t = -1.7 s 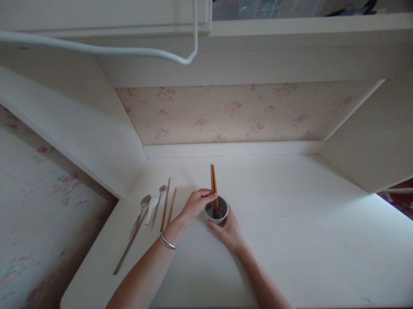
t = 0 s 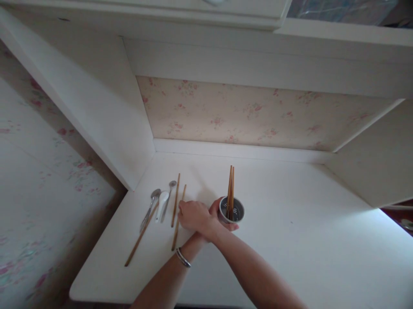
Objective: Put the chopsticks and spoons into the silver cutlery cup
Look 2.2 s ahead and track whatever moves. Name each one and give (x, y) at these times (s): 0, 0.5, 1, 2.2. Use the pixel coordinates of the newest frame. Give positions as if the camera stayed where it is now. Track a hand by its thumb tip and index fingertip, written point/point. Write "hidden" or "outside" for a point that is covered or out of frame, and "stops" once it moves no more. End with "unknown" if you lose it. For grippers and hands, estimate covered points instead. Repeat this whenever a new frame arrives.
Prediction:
wooden chopstick: (179, 218) (183, 207) (258, 180) (235, 191)
right hand: (181, 213)/(182, 211) (182, 202)/(180, 197) (250, 187)/(264, 170) (236, 198)/(232, 191)

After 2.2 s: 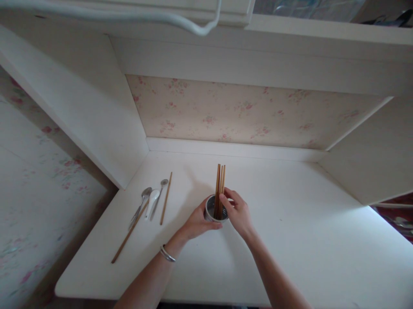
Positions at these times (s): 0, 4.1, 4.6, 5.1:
wooden chopstick: (130, 231) hidden (141, 222) (214, 202)

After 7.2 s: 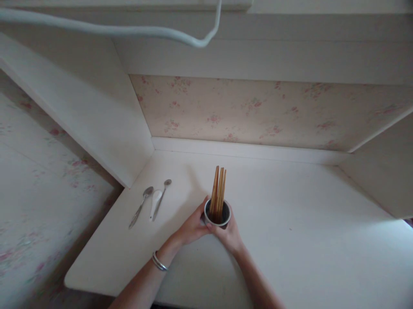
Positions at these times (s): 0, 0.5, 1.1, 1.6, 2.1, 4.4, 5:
silver cutlery cup: (217, 215) (218, 214) (218, 214) (218, 214) (218, 215) (207, 217) (216, 215)
large metal spoon: (141, 206) (142, 202) (139, 188) (203, 190) (209, 200) hidden (211, 204)
slender metal spoon: (161, 198) (161, 198) (161, 198) (161, 198) (161, 198) (204, 188) (232, 199)
bunch of wooden chopsticks: (218, 193) (220, 194) (220, 194) (221, 194) (220, 194) (222, 180) (219, 194)
left hand: (218, 231)/(214, 199) (145, 203)/(142, 198) (140, 192)/(140, 194) (204, 189)/(201, 189) (212, 201)/(210, 201) (220, 223)/(216, 200) (221, 232)/(216, 205)
right hand: (209, 224)/(218, 201) (208, 224)/(220, 201) (208, 224)/(220, 201) (208, 224)/(219, 201) (208, 223)/(219, 201) (204, 184)/(202, 196) (231, 199)/(228, 208)

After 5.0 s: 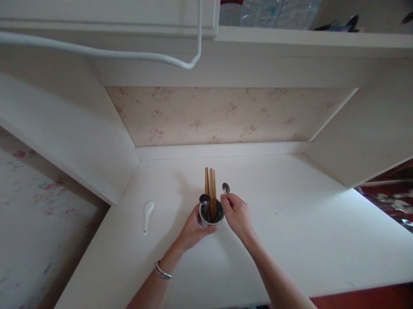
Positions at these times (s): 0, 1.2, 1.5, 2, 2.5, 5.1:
silver cutlery cup: (211, 214) (215, 214) (215, 215) (216, 214) (217, 215) (288, 182)
large metal spoon: (205, 204) (210, 204) (210, 205) (212, 202) hidden (295, 168)
slender metal spoon: (224, 196) (220, 199) (221, 198) (223, 196) (223, 196) (312, 173)
white ceramic spoon: (148, 214) (148, 211) (155, 205) (204, 197) (212, 194) (298, 178)
bunch of wooden chopsticks: (211, 193) (214, 193) (215, 192) (216, 190) (215, 188) (311, 162)
left hand: (218, 229)/(210, 204) (152, 214)/(144, 215) (154, 211)/(152, 218) (206, 196)/(205, 195) (212, 195)/(211, 194) (203, 222)/(204, 224)
right hand: (223, 195)/(221, 204) (207, 225)/(214, 202) stops

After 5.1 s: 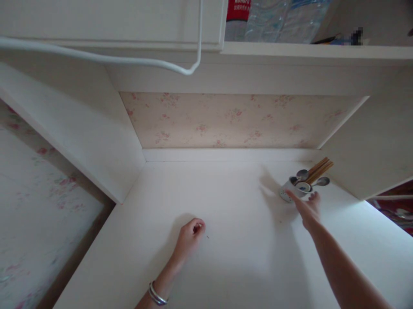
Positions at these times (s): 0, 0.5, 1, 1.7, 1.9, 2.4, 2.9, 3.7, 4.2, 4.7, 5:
silver cutlery cup: (292, 191) (292, 191) (292, 191) (292, 191) (292, 191) (292, 191) (292, 191) (292, 191) (292, 191) (292, 190) (255, 205)
large metal spoon: (300, 177) (300, 177) (300, 177) (300, 177) (300, 177) (300, 177) (300, 177) (300, 177) (300, 177) (299, 175) (253, 184)
slender metal spoon: (318, 183) (318, 183) (318, 183) (318, 183) (318, 183) (318, 183) (318, 183) (318, 183) (318, 183) (317, 181) (265, 185)
white ceramic spoon: (303, 187) (303, 187) (303, 187) (303, 187) (303, 187) (303, 187) (303, 187) (303, 187) (303, 187) (302, 185) (261, 194)
bunch of wooden chopsticks: (318, 172) (318, 172) (318, 172) (318, 172) (318, 172) (318, 172) (318, 172) (318, 172) (318, 172) (315, 170) (259, 176)
left hand: (204, 226)/(205, 228) (215, 218)/(210, 229) (212, 216)/(208, 229) (210, 216)/(208, 229) (211, 216)/(208, 230) (211, 216)/(208, 230) (211, 217)/(208, 230) (211, 217)/(208, 230) (212, 218)/(204, 230) (209, 214)/(204, 227) (206, 200)/(209, 198)

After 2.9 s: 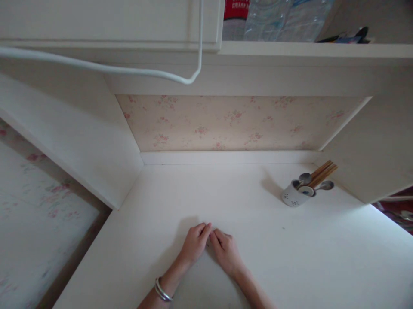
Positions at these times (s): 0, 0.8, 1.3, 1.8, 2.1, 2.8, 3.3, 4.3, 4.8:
silver cutlery cup: (295, 194) (295, 194) (295, 194) (296, 195) (257, 212) (222, 259) (218, 275) (220, 266) (218, 269)
large metal spoon: (303, 180) (303, 180) (303, 180) (303, 179) (254, 190) hidden hidden hidden hidden
slender metal spoon: (322, 186) (322, 186) (322, 186) (322, 185) (268, 191) hidden hidden hidden hidden
white ceramic spoon: (307, 191) (307, 191) (307, 191) (306, 190) (263, 200) (208, 219) (180, 204) (167, 190) (161, 184)
bunch of wooden chopsticks: (321, 174) (321, 174) (321, 174) (319, 174) (261, 182) (196, 216) (176, 209) hidden hidden
left hand: (211, 224)/(208, 238) (211, 224)/(208, 238) (212, 225)/(204, 238) (209, 221)/(203, 235) (205, 207)/(208, 204) (196, 200)/(205, 201) (182, 187)/(179, 191) unknown
right hand: (210, 233)/(210, 245) (210, 232)/(210, 246) (287, 205)/(300, 209) (284, 187)/(295, 184) (253, 210)/(251, 206) (226, 229)/(204, 254) (223, 251)/(202, 285) (224, 250)/(208, 271) (223, 251)/(209, 269)

